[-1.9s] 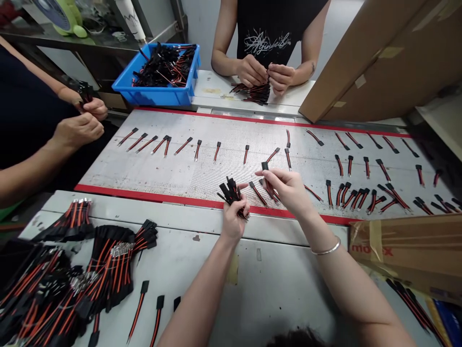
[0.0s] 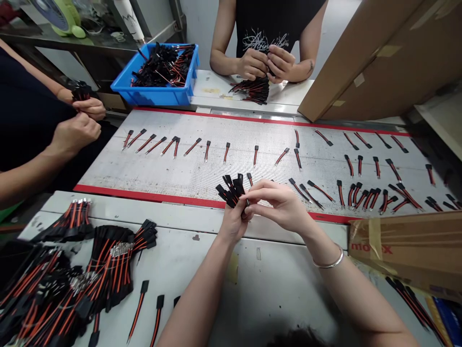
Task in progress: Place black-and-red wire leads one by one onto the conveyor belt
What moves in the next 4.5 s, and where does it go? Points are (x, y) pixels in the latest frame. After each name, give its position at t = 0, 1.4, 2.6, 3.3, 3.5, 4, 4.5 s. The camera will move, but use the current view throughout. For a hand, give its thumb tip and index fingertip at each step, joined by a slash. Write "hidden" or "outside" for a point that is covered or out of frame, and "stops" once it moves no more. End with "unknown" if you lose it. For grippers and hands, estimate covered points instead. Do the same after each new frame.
bunch of black-and-red wire leads: (232, 193) (234, 196) (233, 194) (235, 196) (235, 193) (228, 199) (235, 205)
black-and-red wire lead: hidden (255, 197) (251, 189) (258, 188) (262, 184) (254, 195) (256, 207)
left hand: (249, 194)/(244, 202) (256, 196)/(248, 200) (252, 194)/(251, 197) (252, 194)/(254, 196) (251, 190)/(252, 200) (255, 199)/(253, 199) (260, 211)/(253, 216)
right hand: (246, 208)/(237, 200) (253, 201)/(251, 195) (259, 184)/(258, 184) (257, 188)/(258, 192) (258, 177)/(271, 187) (253, 186)/(254, 189) (258, 215)/(250, 208)

